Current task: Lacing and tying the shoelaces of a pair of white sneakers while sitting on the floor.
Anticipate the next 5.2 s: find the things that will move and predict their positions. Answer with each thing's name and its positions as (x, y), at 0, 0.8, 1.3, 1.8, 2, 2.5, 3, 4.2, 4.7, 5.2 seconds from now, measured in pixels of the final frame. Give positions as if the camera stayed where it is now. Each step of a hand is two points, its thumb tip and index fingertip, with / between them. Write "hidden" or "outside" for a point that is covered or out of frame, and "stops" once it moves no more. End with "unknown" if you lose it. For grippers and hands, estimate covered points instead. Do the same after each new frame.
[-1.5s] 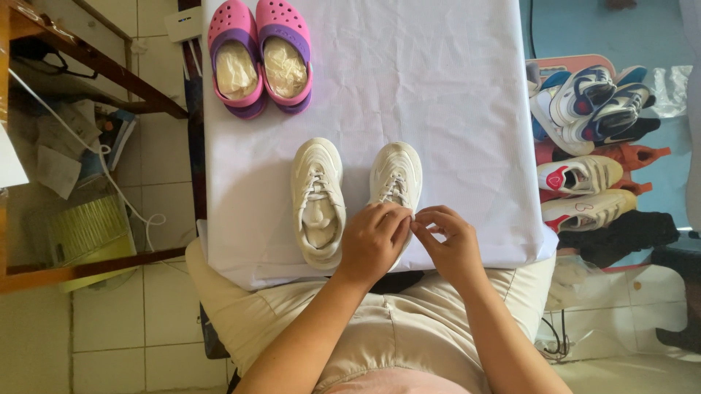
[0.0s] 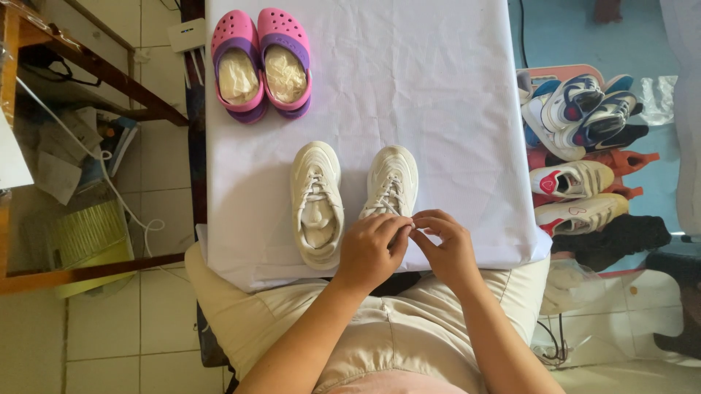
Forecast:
left hand: (409, 225)/(411, 220) (405, 217)/(400, 216) (397, 216)/(393, 215) (404, 220)/(400, 216) (395, 218)/(394, 213) (395, 218)/(388, 216) (400, 220)/(398, 218) (408, 238)/(407, 227) (398, 227)/(398, 207) (392, 217)/(391, 205)

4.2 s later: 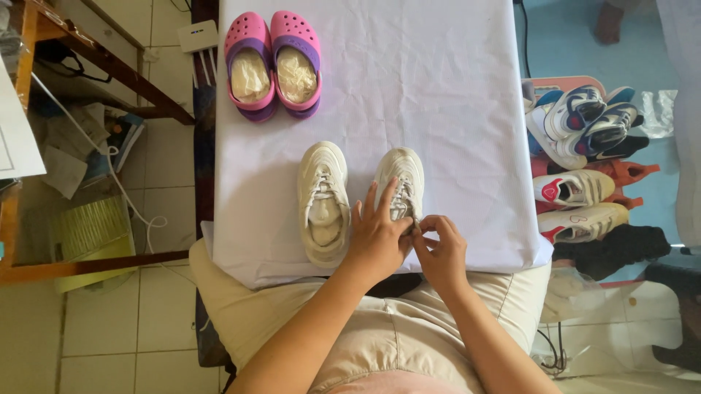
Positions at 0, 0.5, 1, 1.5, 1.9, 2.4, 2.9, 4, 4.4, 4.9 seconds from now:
left hand: (411, 235)/(411, 225) (401, 224)/(402, 204) (395, 214)/(394, 202) (387, 211)/(393, 197) (387, 209)/(390, 203) (400, 211)/(390, 204) (400, 213)/(393, 213) (406, 219)/(397, 213) (410, 225)/(405, 218) (411, 220)/(402, 212)
right hand: (416, 230)/(419, 227) (407, 230)/(412, 229) (407, 230)/(414, 226) (409, 227)/(405, 211) (405, 224)/(403, 224) (409, 223)/(406, 230) (410, 224)/(417, 225) (428, 221)/(427, 225) stops

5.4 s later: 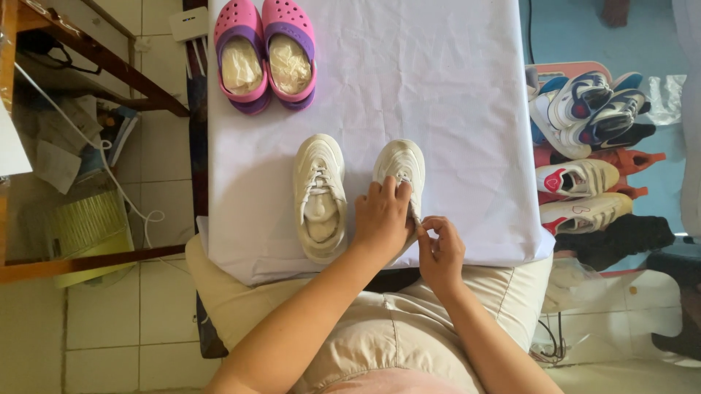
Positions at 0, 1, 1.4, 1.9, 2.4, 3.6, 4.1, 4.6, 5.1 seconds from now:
left hand: (408, 220)/(402, 196) (405, 226)/(401, 208) (387, 208)/(391, 194) (396, 218)/(375, 180) (378, 210)/(369, 180) (411, 233)/(368, 178) (405, 228)/(384, 192) (408, 225)/(401, 221) (405, 228)/(382, 199)
right hand: (422, 226)/(423, 229) (411, 223)/(416, 226) (402, 228)/(410, 221) (394, 234)/(418, 221) (406, 232)/(419, 220) (403, 235)/(426, 217) (410, 229)/(428, 225) (408, 229)/(421, 227) (405, 231)/(419, 229)

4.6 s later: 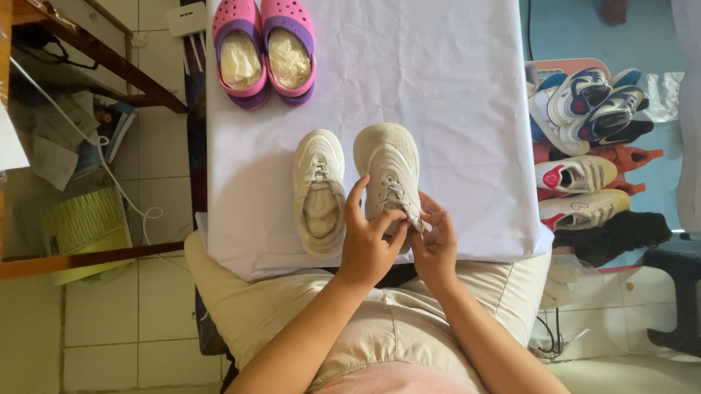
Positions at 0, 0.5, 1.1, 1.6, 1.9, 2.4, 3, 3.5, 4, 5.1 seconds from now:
left hand: (408, 221)/(401, 217) (405, 224)/(382, 195) (404, 227)/(369, 190) (406, 224)/(374, 194) (402, 224)/(372, 192) (402, 226)/(375, 197) (398, 222)/(370, 192) (399, 225)/(377, 195) (395, 223)/(369, 192) (396, 224)/(375, 196)
right hand: (408, 225)/(422, 223) (406, 227)/(420, 225) (409, 227)/(423, 221) (413, 222)/(417, 223) (425, 221)/(427, 226) (411, 223)/(422, 224) (441, 219)/(441, 220) (419, 220)/(420, 219) (444, 218)/(448, 219) (419, 218)/(425, 226)

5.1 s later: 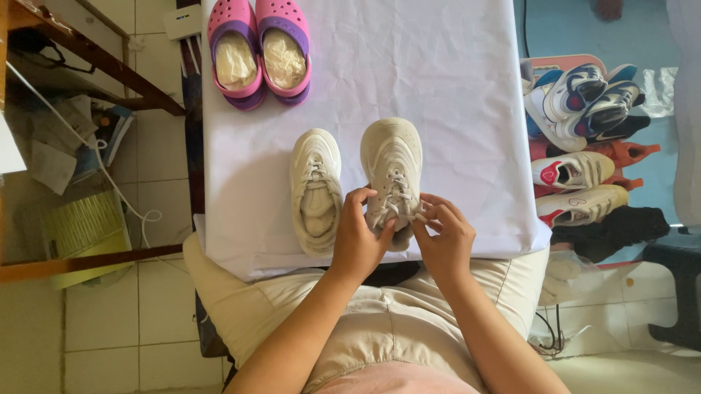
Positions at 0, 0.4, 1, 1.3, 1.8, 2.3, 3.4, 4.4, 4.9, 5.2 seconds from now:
white sneaker: (392, 183) (398, 183) (415, 183) (409, 186) (405, 186) (409, 186) (410, 184) (412, 183) stops
left hand: (393, 221)/(372, 193) (388, 220)/(364, 188) (399, 225)/(398, 222) (394, 231)/(391, 228) (387, 233)/(385, 232) (391, 230)/(388, 228) (396, 227)/(393, 227) (393, 227)/(394, 222) (392, 228)/(389, 228) (395, 227)/(395, 226)
right hand: (416, 215)/(422, 223) (395, 237)/(446, 180) (407, 225)/(450, 194) (404, 226)/(442, 200) (403, 224)/(442, 200) (405, 224)/(446, 199) (399, 220)/(450, 195) (403, 222)/(452, 196) stops

